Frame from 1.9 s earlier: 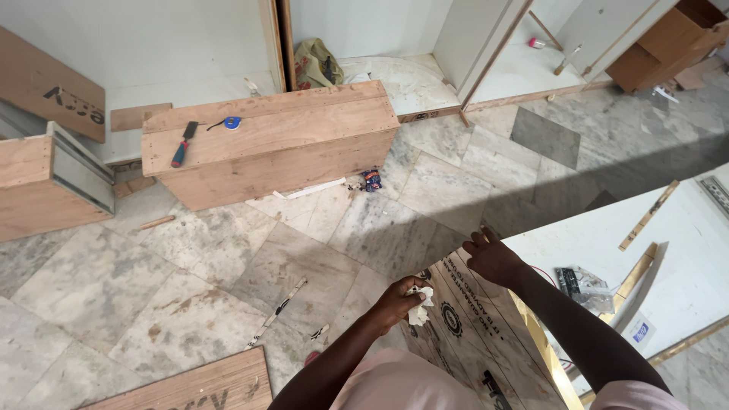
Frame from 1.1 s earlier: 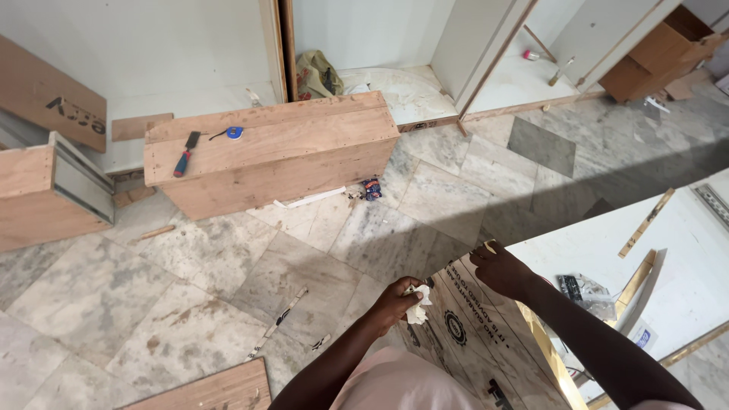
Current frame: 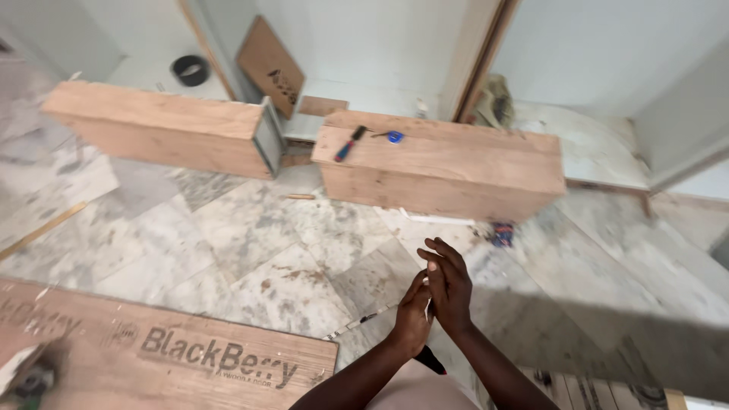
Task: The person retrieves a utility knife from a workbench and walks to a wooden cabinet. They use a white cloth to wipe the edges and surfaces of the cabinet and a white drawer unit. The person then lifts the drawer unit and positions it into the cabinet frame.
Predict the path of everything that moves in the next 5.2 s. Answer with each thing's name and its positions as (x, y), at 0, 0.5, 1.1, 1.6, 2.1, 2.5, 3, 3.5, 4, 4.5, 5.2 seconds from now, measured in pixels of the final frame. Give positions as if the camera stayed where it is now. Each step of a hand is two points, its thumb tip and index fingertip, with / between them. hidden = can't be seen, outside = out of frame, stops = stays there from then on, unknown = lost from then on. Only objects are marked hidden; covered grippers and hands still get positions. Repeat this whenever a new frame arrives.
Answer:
crumpled white masking tape wad: (427, 298) (405, 188) (356, 150) hidden hidden hidden hidden hidden hidden hidden hidden
chisel with blue and red handle: (350, 143) (350, 143) (350, 143) (350, 143) (350, 143) (350, 143) (350, 143) (350, 143) (357, 141) (353, 120) (351, 123)
blue tape measure: (394, 137) (394, 137) (394, 137) (394, 137) (394, 137) (394, 137) (394, 137) (394, 137) (396, 139) (392, 122) (393, 123)
left hand: (425, 285)/(436, 269) (403, 192)/(387, 171) (329, 138)/(334, 131) (232, 90)/(251, 85) (215, 109)/(240, 105) (267, 103)/(296, 106) (312, 102)/(340, 105) (363, 131)/(357, 132) (353, 150)/(353, 141) (349, 124)/(353, 118) (328, 149)/(320, 146)
right hand: (429, 266)/(421, 254) (411, 189)/(397, 172) (362, 147)/(350, 135) (245, 93)/(243, 75) (215, 111)/(214, 93) (268, 109)/(273, 89) (322, 99)/(326, 80) (378, 130)/(376, 126) (388, 143)/(401, 133) (389, 129)/(397, 112) (403, 161)/(422, 143)

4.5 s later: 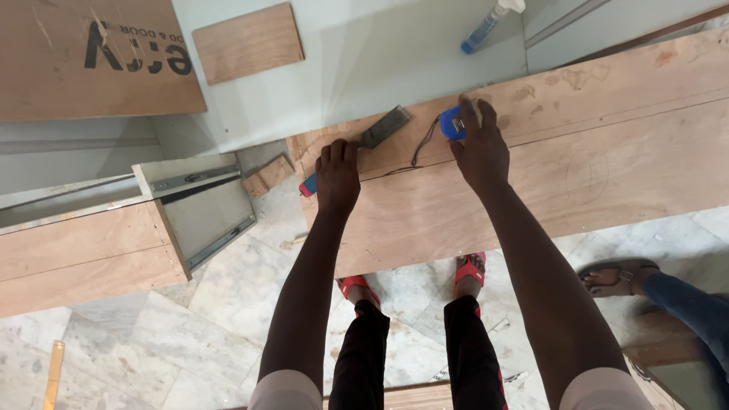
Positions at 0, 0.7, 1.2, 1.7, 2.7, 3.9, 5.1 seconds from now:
white drawer with plywood front: (524, 194) (581, 194) (576, 219) (570, 238) (576, 329) outside hidden
left hand: (351, 162)/(353, 143) (332, 223)/(310, 213) (335, 255)/(318, 251) (340, 289)/(330, 289) outside unknown
right hand: (452, 144)/(464, 96) (507, 213)/(542, 148) (555, 210)/(554, 182) (566, 248)/(564, 234) (618, 359)/(619, 352) outside unknown

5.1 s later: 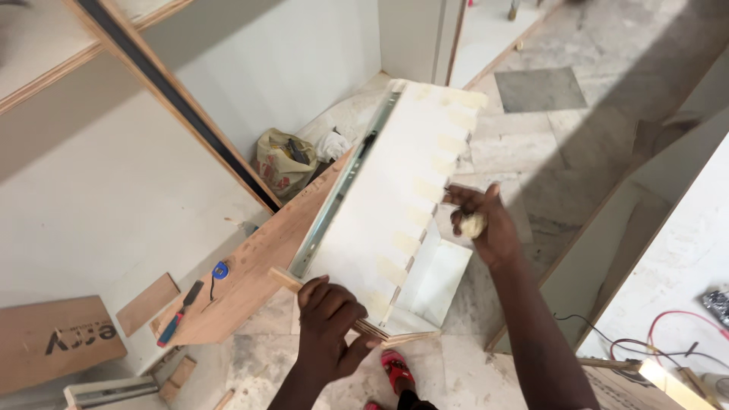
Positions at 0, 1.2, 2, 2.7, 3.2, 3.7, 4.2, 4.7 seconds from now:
crumpled white masking tape wad: (472, 224) (478, 231) (297, 313) (148, 408) (176, 364) outside hidden hidden
white drawer with plywood front: (382, 222) (413, 244) (231, 333) outside (110, 407) outside outside outside
left hand: (380, 333)/(362, 317) (334, 339)/(292, 321) outside outside outside outside outside outside
right hand: (493, 185)/(453, 193) (473, 196)/(459, 193) (275, 290)/(264, 271) (114, 394)/(112, 381) (144, 352)/(140, 348) outside outside outside

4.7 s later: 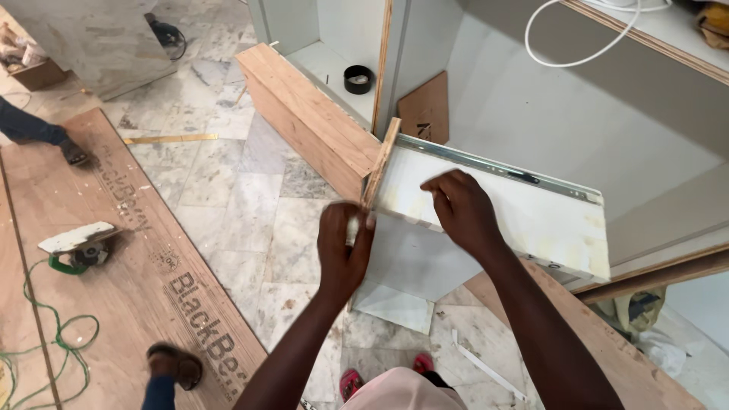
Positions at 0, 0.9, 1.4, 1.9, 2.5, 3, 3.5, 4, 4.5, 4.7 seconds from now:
crumpled white masking tape wad: hidden (399, 150) (407, 137) (407, 138) hidden hidden hidden hidden (433, 156) (409, 131)
white drawer with plywood front: (467, 233) (469, 229) (467, 223) (469, 224) (463, 226) (466, 225) (465, 222) (460, 219) stops
left hand: (368, 218)/(362, 214) (412, 150)/(411, 143) (418, 136)/(416, 135) (417, 136)/(417, 135) (418, 135)/(418, 138) (421, 140)/(419, 141) (426, 144)/(422, 145) (428, 147)/(422, 150) (434, 170)/(431, 151) (419, 136)/(420, 109)
right hand: (438, 193)/(428, 189) (409, 195)/(405, 188) (412, 188)/(412, 182) (405, 192)/(414, 188) (404, 200)/(409, 196) (379, 239)/(381, 234) (379, 238)/(379, 233) (375, 306)/(377, 306) (454, 150)/(453, 138) (431, 190)/(419, 183)

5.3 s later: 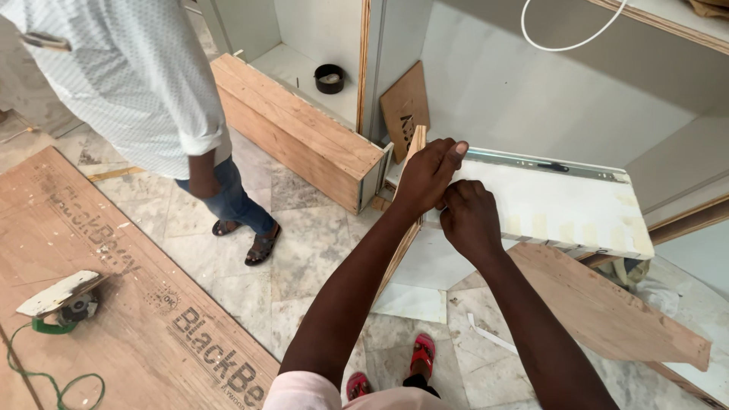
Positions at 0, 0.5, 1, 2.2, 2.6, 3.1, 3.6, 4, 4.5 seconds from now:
white drawer with plywood front: (507, 224) (506, 227) (507, 230) (512, 232) (490, 238) stops
left hand: (462, 145)/(454, 167) (459, 141)/(453, 168) (458, 141)/(454, 166) (470, 149)/(463, 162) (478, 177)/(471, 159) (481, 174)/(472, 146) (464, 172)/(474, 149) (463, 171)/(461, 165) (472, 172)/(466, 160)
right hand: (450, 209)/(445, 207) (457, 215)/(443, 209) (441, 210)/(447, 204) (506, 185)/(495, 177) (479, 170)/(490, 147) (478, 174)/(465, 171) (463, 177)/(465, 160) (438, 262)/(434, 255) (439, 228)/(437, 222)

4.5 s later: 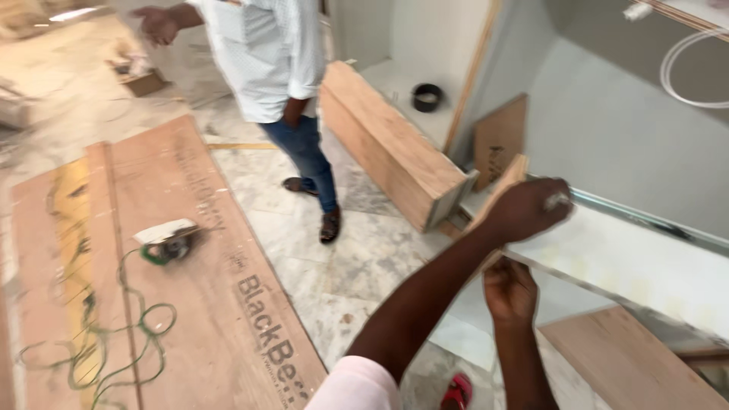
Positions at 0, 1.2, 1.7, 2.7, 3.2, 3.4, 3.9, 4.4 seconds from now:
right hand: (517, 263)/(516, 257) (528, 257)/(527, 241) (526, 258)/(522, 245) (522, 259)/(518, 248) stops

